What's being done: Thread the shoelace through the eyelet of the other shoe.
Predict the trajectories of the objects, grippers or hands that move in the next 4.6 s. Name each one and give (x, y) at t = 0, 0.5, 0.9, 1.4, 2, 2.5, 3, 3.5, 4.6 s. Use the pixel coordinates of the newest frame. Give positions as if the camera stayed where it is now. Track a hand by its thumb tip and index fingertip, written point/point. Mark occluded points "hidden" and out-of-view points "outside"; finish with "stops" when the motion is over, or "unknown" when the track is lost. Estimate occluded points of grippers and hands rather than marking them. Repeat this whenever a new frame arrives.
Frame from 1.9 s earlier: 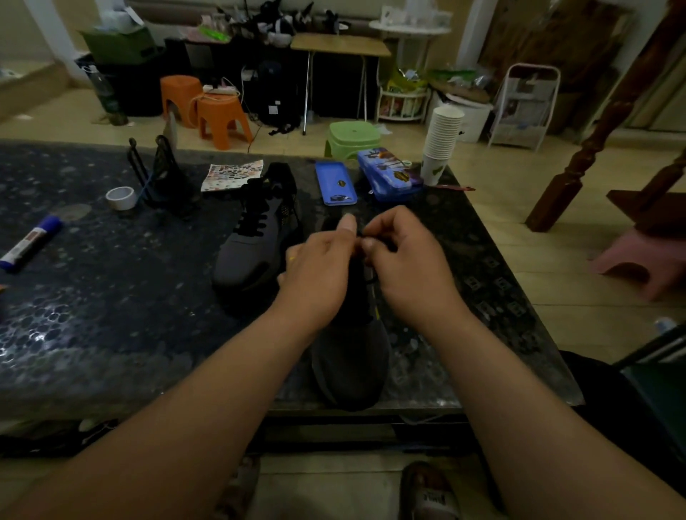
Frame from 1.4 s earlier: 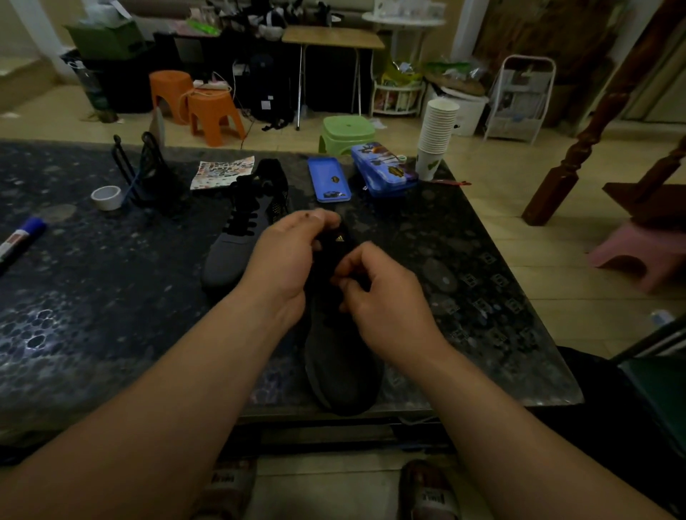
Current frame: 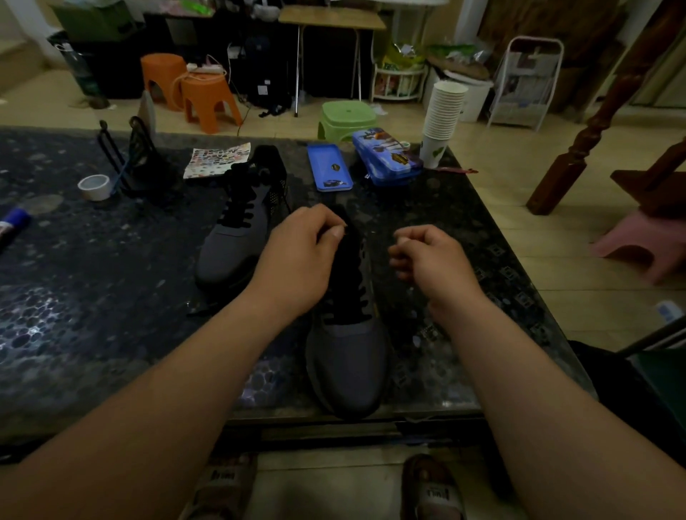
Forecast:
black shoelace: (349, 273) (353, 280) (352, 281) (356, 280) (361, 265) (362, 262) (361, 269) (346, 269) (340, 271)
left hand: (337, 227)/(343, 231) (351, 244)/(352, 246) (356, 246)/(355, 247) (356, 246)/(358, 246) (345, 255)/(350, 236) (347, 262)/(322, 258) (354, 246)/(319, 253) (326, 248)/(331, 252) (313, 233)/(317, 246)
right hand: (400, 240)/(394, 237) (372, 242)/(371, 241) (380, 250)/(379, 241) (371, 255)/(367, 254) (441, 224)/(431, 219) (468, 193)/(460, 188) (415, 210)/(413, 200) (350, 232)/(349, 237) (339, 232)/(335, 227)

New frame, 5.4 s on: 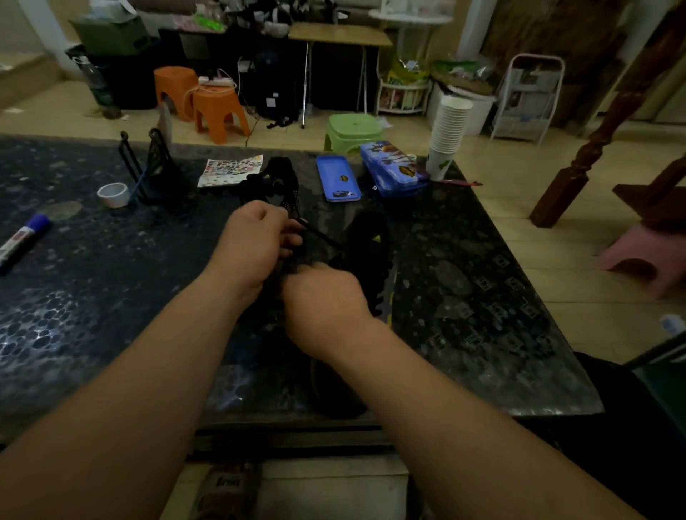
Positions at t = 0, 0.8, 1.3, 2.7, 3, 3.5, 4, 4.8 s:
gray and black sneaker: (369, 289) (343, 334) (380, 342) (372, 317) (369, 317) (372, 315) (370, 317) (368, 311)
black shoelace: (345, 252) (322, 258) (414, 265) (377, 273) (379, 276) (386, 273) (384, 275) (370, 276)
left hand: (282, 214)/(289, 222) (276, 251)/(272, 267) (398, 243)/(378, 279) (365, 242)/(374, 239) (373, 245)/(377, 241) (383, 242)/(386, 248) (383, 242)/(384, 249) (334, 264)/(332, 274)
right hand: (287, 301)/(288, 290) (340, 275)/(338, 273) (441, 248)/(434, 246) (400, 243)/(400, 260) (391, 244)/(393, 259) (398, 250)/(394, 252) (395, 257)/(394, 257) (466, 233)/(468, 231)

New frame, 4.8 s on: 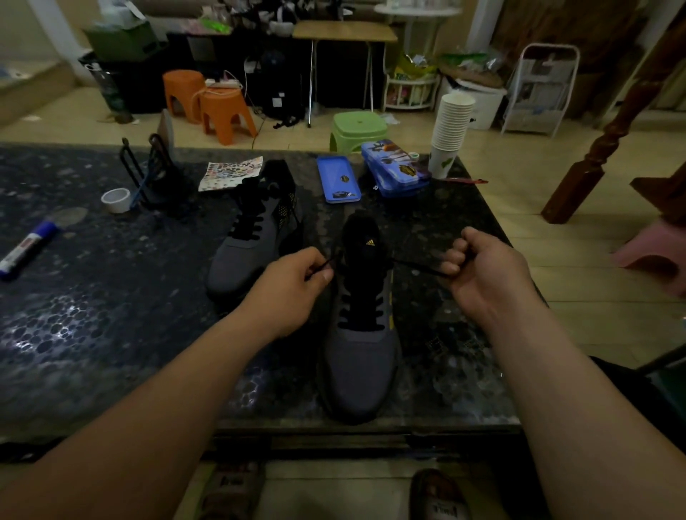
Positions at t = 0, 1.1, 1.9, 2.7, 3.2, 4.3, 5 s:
black shoelace: (363, 281) (365, 281) (361, 286) (361, 280) (358, 297) (362, 298) (365, 298)
left hand: (326, 268)/(324, 279) (346, 267)/(342, 265) (336, 253)/(335, 262) (318, 242)/(310, 249) (341, 327)/(327, 321) (349, 308)/(348, 308) (348, 306)/(345, 306)
right hand: (462, 235)/(463, 233) (468, 253)/(461, 245) (388, 267)/(395, 276) (415, 251)/(416, 258) (371, 332)/(379, 326) (374, 310)/(382, 313) (382, 309)/(386, 314)

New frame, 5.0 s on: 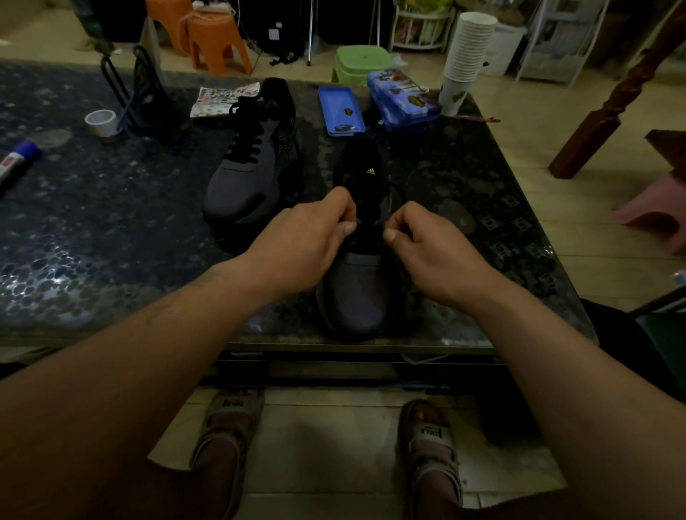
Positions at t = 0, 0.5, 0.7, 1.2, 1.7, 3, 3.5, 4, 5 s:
left hand: (351, 226)/(348, 226) (350, 225)/(359, 217) (358, 229)/(365, 223) (350, 217)/(344, 214) (354, 224)/(354, 217) (358, 202)/(352, 211) (350, 196)/(346, 205) (353, 201)/(342, 205) (338, 197)/(335, 199)
right hand: (385, 233)/(389, 237) (384, 231)/(379, 218) (378, 229)/(373, 222) (386, 219)/(388, 225) (376, 229)/(381, 225) (380, 210)/(381, 218) (379, 202)/(377, 213) (375, 200)/(380, 211) (375, 207)/(380, 216)

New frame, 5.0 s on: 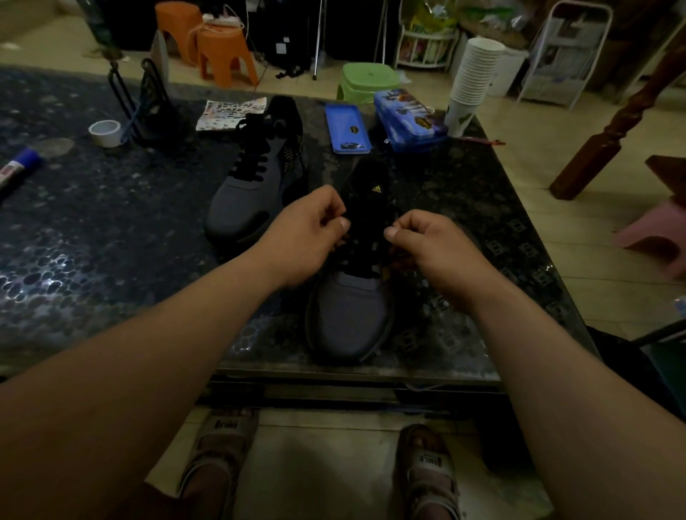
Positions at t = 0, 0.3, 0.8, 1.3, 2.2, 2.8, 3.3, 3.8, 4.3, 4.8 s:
left hand: (345, 219)/(341, 222) (347, 217)/(340, 221) (338, 213)/(336, 218) (335, 212)/(335, 218) (350, 220)/(347, 229) (358, 225)/(350, 225) (362, 216)/(356, 216) (354, 201)/(347, 207) (359, 211)/(346, 218) (344, 201)/(344, 209)
right hand: (382, 231)/(388, 240) (385, 223)/(389, 238) (389, 223)/(388, 240) (389, 225)/(389, 239) (399, 233)/(396, 238) (387, 227)/(391, 227) (386, 216)/(389, 222) (391, 214)/(396, 222) (398, 211)/(398, 225) (395, 209)/(395, 222)

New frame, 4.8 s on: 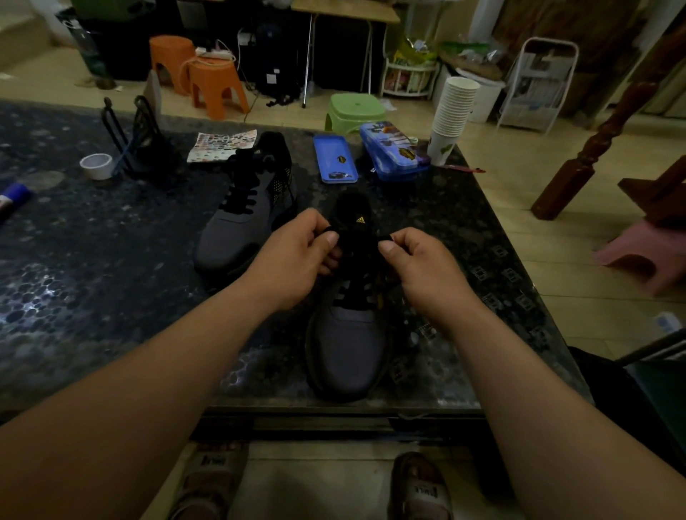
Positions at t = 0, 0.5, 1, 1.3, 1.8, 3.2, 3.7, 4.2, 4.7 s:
left hand: (331, 234)/(331, 242) (335, 239)/(338, 244) (338, 242)/(339, 245) (339, 248)/(336, 243) (317, 238)/(323, 234) (317, 245)/(340, 260) (342, 243)/(338, 239) (336, 231)/(327, 229) (320, 237)/(327, 233)
right hand: (381, 241)/(381, 254) (377, 246)/(377, 251) (379, 245)/(379, 248) (373, 250)/(375, 251) (375, 248)/(374, 253) (378, 247)/(379, 245) (378, 242)/(380, 241) (382, 239)/(389, 243) (398, 244)/(390, 239)

